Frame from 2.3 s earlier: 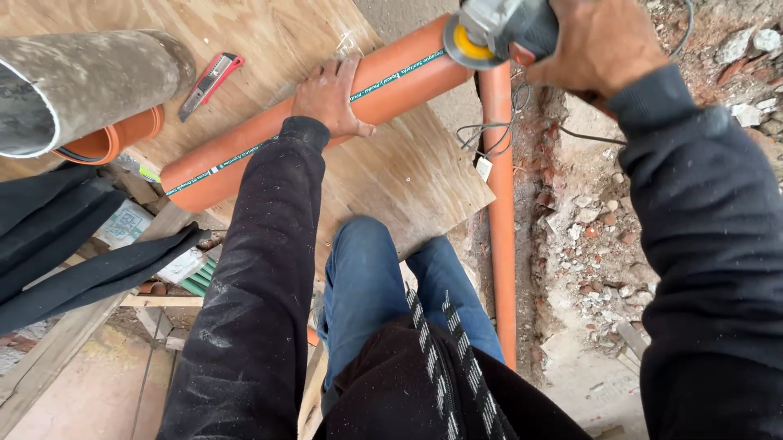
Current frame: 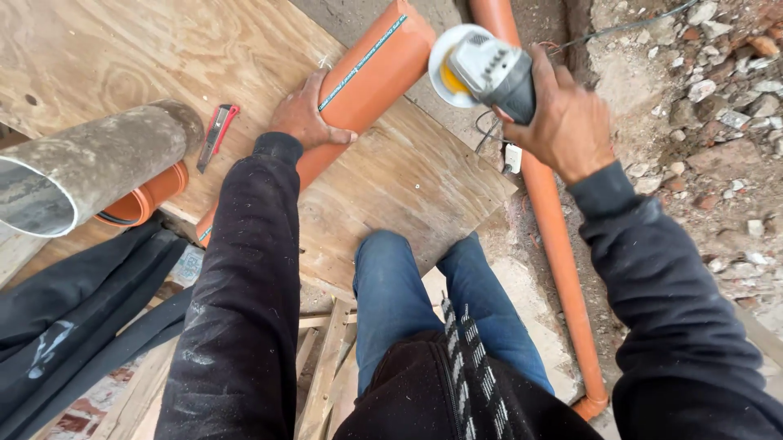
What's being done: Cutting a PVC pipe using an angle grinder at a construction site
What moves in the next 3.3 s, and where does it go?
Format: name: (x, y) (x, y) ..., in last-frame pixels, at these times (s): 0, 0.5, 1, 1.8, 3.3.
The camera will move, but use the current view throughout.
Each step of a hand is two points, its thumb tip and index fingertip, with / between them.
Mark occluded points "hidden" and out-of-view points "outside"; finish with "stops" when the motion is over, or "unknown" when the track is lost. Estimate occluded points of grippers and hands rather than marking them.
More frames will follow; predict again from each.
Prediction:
orange PVC pipe with printed stripe: (321, 122) (324, 137) (321, 139) (320, 139) (306, 129)
grey angle grinder with yellow disc: (499, 81) (506, 30) (500, 43) (481, 28) (492, 40)
left hand: (353, 138)/(325, 71) (375, 150)/(336, 82) (372, 148)/(338, 81) (368, 144)/(333, 77) (357, 138)/(316, 63)
right hand: (499, 118)/(536, 46) (506, 73)/(554, 14) (505, 91)/outside (486, 63)/(521, 12) (502, 78)/outside

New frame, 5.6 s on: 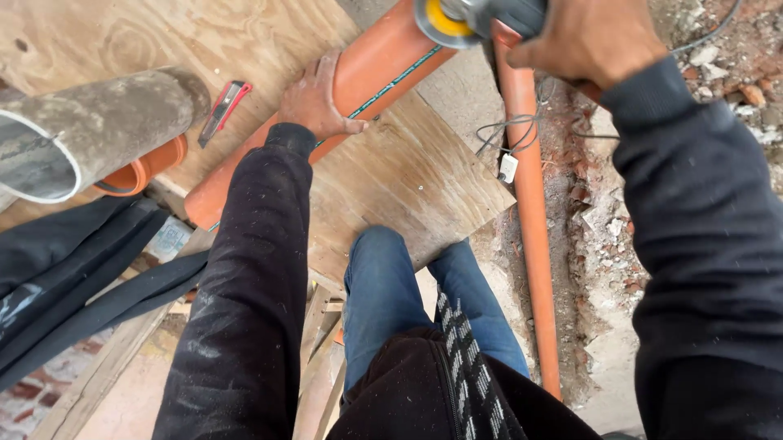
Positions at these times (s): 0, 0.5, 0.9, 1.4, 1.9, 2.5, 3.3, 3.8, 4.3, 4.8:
orange PVC pipe with printed stripe: (321, 112) (323, 115) (328, 102) (320, 100) (304, 109) (304, 113) (301, 113) (302, 112) (301, 113) (310, 135)
grey angle grinder with yellow disc: (504, 15) (524, 82) (505, 13) (518, 71) (524, 23) (513, 86) (506, 61) (500, 19) (505, 85) (495, 17)
left hand: (364, 126)/(337, 51) (363, 126)/(334, 50) (362, 123)/(332, 48) (349, 115)/(324, 44) (355, 139)/(337, 51) (356, 128)/(334, 47) (353, 125)/(331, 42) (356, 125)/(332, 41) (350, 125)/(329, 42) (357, 145)/(349, 67)
right hand: (504, 49)/(553, 18) (517, 124)/(552, 54) (507, 57)/(543, 12) (511, 109)/(542, 40) (515, 72)/(550, 2) (507, 131)/(541, 55) (504, 99)/(534, 27) (499, 67)/(536, 16) (503, 126)/(537, 53) (497, 57)/(547, 43)

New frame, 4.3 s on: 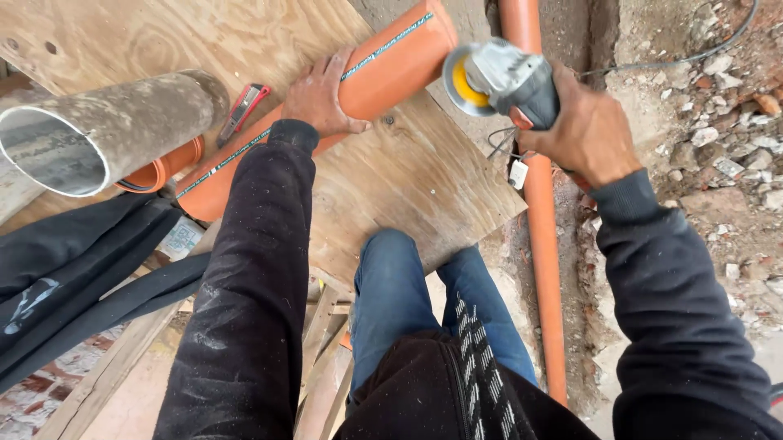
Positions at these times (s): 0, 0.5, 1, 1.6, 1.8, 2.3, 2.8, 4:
orange PVC pipe with printed stripe: (318, 112) (326, 134) (323, 123) (323, 118) (328, 121) (339, 134) (341, 133) (334, 142)
grey angle grinder with yellow disc: (521, 88) (514, 20) (519, 12) (530, 99) (552, 91) (565, 61) (537, 33) (559, 102)
left hand: (365, 125)/(347, 43) (371, 145)/(366, 68) (384, 135)/(369, 51) (379, 129)/(363, 47) (392, 148)/(374, 66) (398, 150)/(374, 72) (403, 146)/(377, 69) (405, 148)/(382, 76)
right hand: (518, 128)/(554, 56) (515, 60)/(565, 47) (520, 57)/(565, 16) (524, 141)/(558, 67) (537, 136)/(577, 64) (562, 106)/(601, 15) (527, 76)/(570, 1) (555, 146)/(590, 62)

